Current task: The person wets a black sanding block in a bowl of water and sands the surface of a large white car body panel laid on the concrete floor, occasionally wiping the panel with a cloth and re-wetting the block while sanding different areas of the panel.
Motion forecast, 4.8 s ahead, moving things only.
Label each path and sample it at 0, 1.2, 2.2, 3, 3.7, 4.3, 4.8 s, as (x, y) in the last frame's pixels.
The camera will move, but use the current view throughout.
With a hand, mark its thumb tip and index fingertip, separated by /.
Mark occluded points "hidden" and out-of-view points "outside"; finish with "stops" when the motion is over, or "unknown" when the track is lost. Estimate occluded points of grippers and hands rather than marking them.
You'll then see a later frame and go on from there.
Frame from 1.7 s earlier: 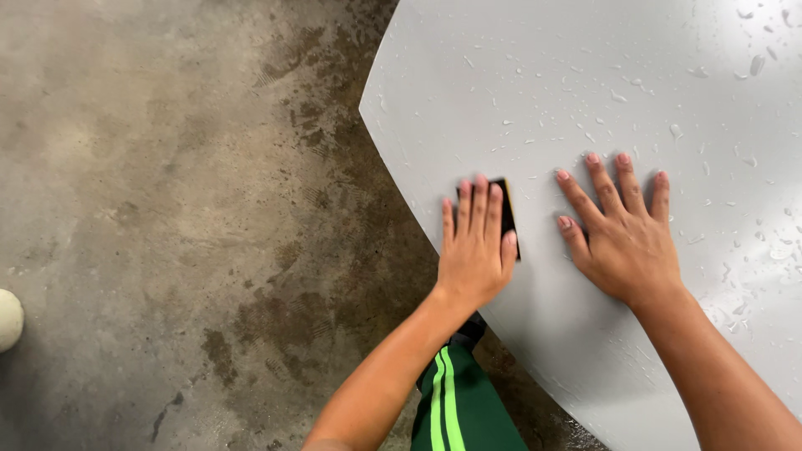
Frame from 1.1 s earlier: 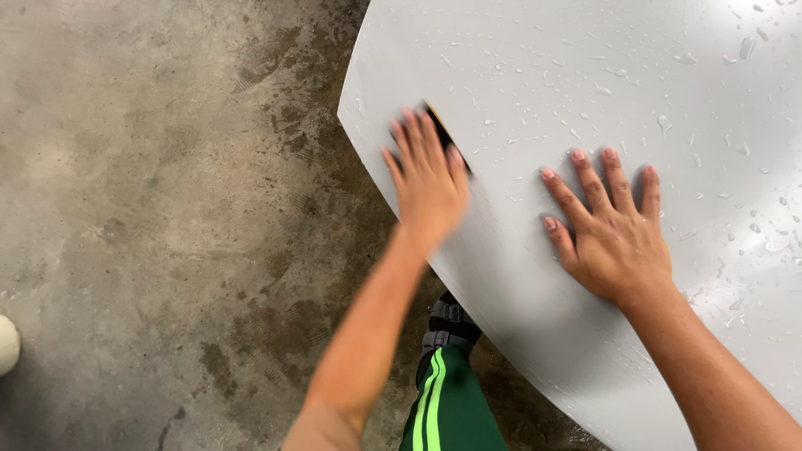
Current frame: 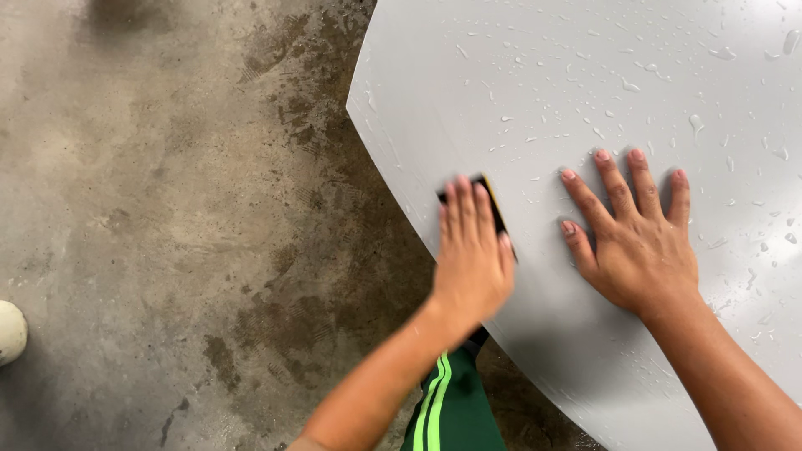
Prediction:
black sanding block: (477, 223) (416, 91) (423, 99) (381, 103) (467, 184) (468, 155) (445, 92)
left hand: (500, 221)/(468, 174) (444, 90)/(408, 56) (449, 98)/(408, 67) (403, 99)/(367, 76) (489, 185)/(459, 140) (489, 165)/(463, 117) (469, 103)/(439, 59)

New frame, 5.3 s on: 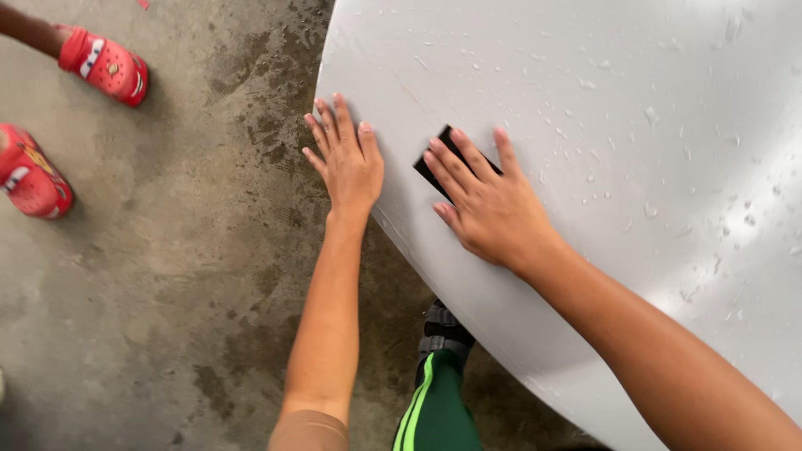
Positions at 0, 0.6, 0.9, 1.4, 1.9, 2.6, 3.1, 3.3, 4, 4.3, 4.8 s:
black sanding block: (457, 170) (426, 115) (369, 35) (638, 364) (421, 142) outside (474, 206) (508, 234) (530, 231) (413, 108) (598, 302)
left hand: (367, 126)/(337, 97) (379, 133)/(347, 103) (371, 134)/(345, 104) (371, 133)/(345, 101) (352, 130)/(327, 101) (335, 124)/(309, 96) (369, 144)/(343, 112) (377, 137)/(349, 106) (396, 140)/(369, 108) (397, 148)/(370, 114) (383, 137)/(358, 106)
right hand: (442, 211)/(438, 160) (407, 155)/(412, 104) (348, 78)/(346, 26) (593, 388)/(597, 330) (387, 194)/(391, 136) outside/(687, 426) (443, 258)/(448, 196) (474, 285)/(477, 223) (494, 277)/(499, 216) (394, 143)/(388, 97) (578, 345)/(565, 294)

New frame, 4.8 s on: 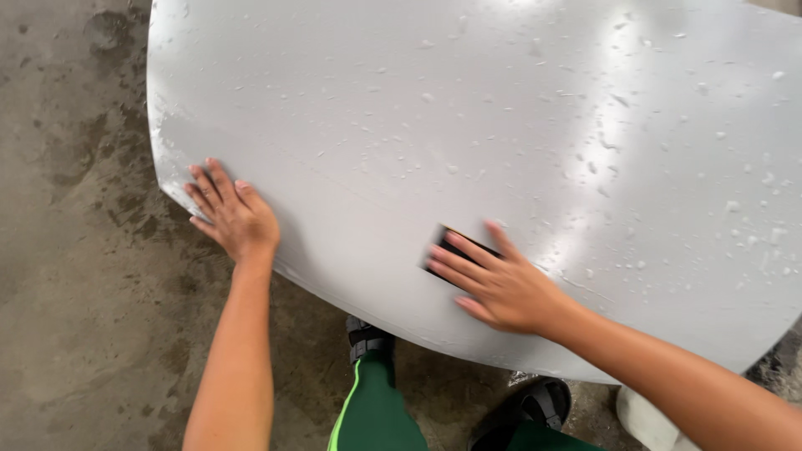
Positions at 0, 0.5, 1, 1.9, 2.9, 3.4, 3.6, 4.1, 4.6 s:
black sanding block: (462, 259) (550, 290) (267, 154) (539, 286) (201, 85) (482, 258) (498, 272) (457, 239) (447, 240)
left hand: (240, 181)/(207, 160) (232, 181)/(198, 159) (239, 187)/(205, 167) (245, 159)/(212, 134) (286, 192)/(232, 164) (260, 191)/(233, 168) (266, 192)/(233, 169) (264, 197)/(227, 174) (260, 197)/(223, 174)
right hand: (460, 301)/(437, 262) (541, 336)/(519, 293) (253, 190)/(237, 150) (522, 325)/(510, 276) (200, 111)/(186, 82) (479, 292)/(463, 248) (489, 305)/(482, 257) (464, 272)/(453, 225) (439, 254)/(421, 213)

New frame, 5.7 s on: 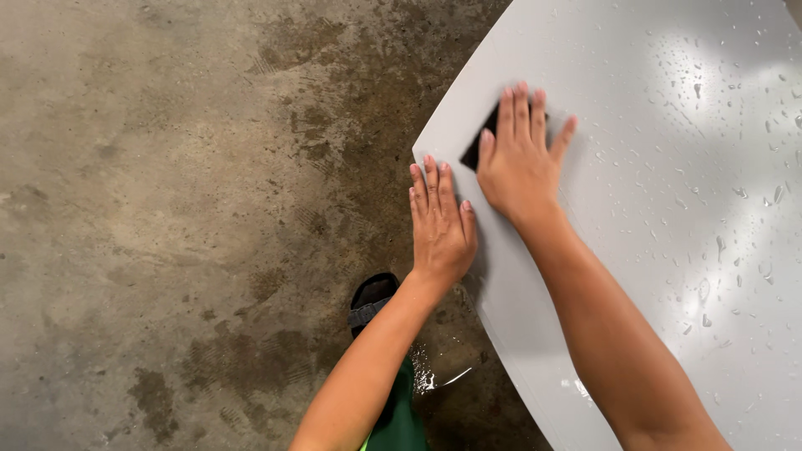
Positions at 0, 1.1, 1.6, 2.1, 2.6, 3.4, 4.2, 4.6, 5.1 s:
black sanding block: (504, 142) (478, 123) (448, 155) (493, 117) (598, 332) (654, 424) (606, 359) outside outside
left hand: (466, 205)/(440, 166) (437, 205)/(416, 173) (390, 198)/(416, 173) (467, 215)/(440, 173) (464, 214)/(443, 172) (449, 190)/(425, 149) (440, 188)/(414, 144) (471, 208)/(456, 137) (526, 345)/(574, 266)
right hand: (488, 128)/(512, 86) (463, 113)/(488, 71) (427, 148)/(449, 102) (478, 113)/(500, 71) (574, 317)/(610, 276) (625, 414)/(652, 368) (588, 358)/(615, 315) outside outside

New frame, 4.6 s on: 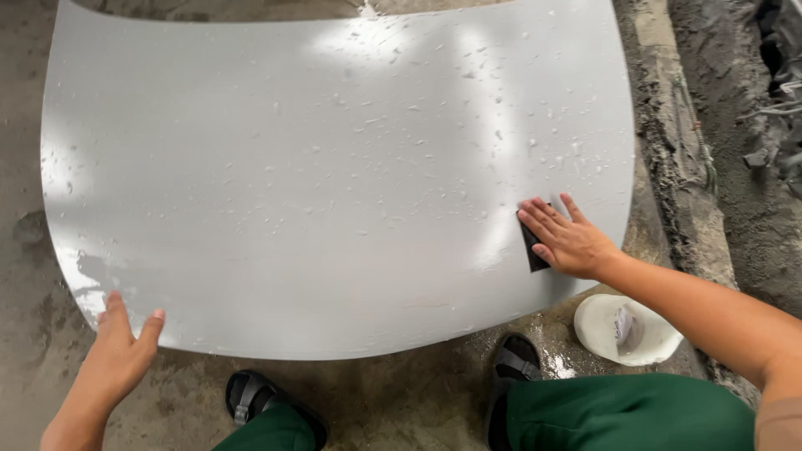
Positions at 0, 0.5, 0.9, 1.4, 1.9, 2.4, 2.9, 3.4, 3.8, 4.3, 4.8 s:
black sanding block: (543, 237) (530, 236) (431, 271) (621, 207) (486, 255) (579, 222) (599, 207) (490, 257) (621, 220) (496, 248) (497, 244)
left hand: (166, 314)/(118, 295) (314, 320)/(270, 257) (310, 325)/(268, 264) (312, 334)/(268, 272) (365, 324)/(352, 249) (423, 279)/(422, 238) (426, 283)/(427, 240) (426, 281)/(427, 238) (428, 282)/(429, 239) (413, 273)/(411, 230) (413, 277)/(409, 232)
right hand: (532, 246)/(520, 209) (514, 240)/(520, 204) (414, 282)/(404, 247) (613, 189)/(633, 168) (471, 253)/(486, 217) (567, 200)/(596, 180) (583, 195)/(606, 170) (482, 244)/(499, 208) (598, 203)/(606, 170) (486, 259)/(478, 219) (487, 255)/(479, 216)

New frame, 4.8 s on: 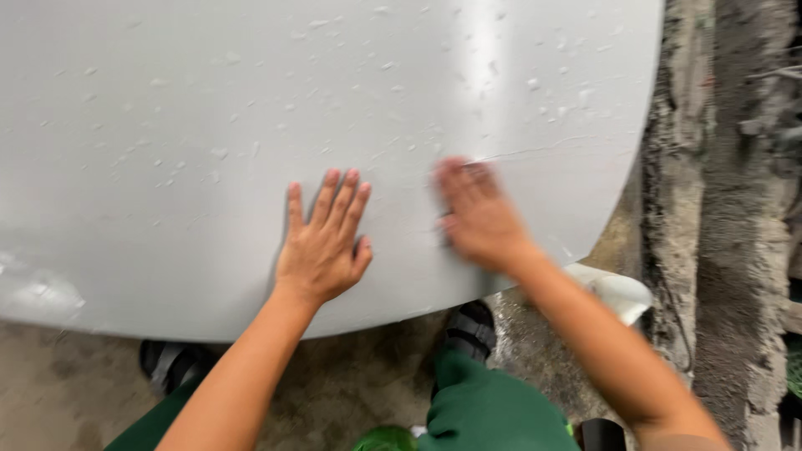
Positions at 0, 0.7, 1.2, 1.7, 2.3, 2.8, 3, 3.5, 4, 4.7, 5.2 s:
black sanding block: (469, 204) (517, 195) (604, 193) (544, 188) (552, 196) (568, 188) (468, 197) (522, 192) (602, 179) (491, 188) (406, 202)
left hand: (363, 239)/(361, 184) (359, 239)/(358, 184) (357, 237)/(357, 182) (354, 238)/(353, 183) (353, 241)/(351, 186) (355, 242)/(356, 186) (359, 240)/(356, 182) (362, 238)/(356, 180) (360, 233)/(350, 175) stops
right hand: (454, 215)/(451, 167) (494, 203)/(495, 155) (576, 188)/(584, 143) (527, 193)/(529, 149) (543, 201)/(550, 158) (544, 190)/(557, 143) (457, 206)/(457, 159) (498, 196)/(504, 148) (573, 181)/(579, 135) (470, 200)/(466, 150) (397, 215)/(391, 166)

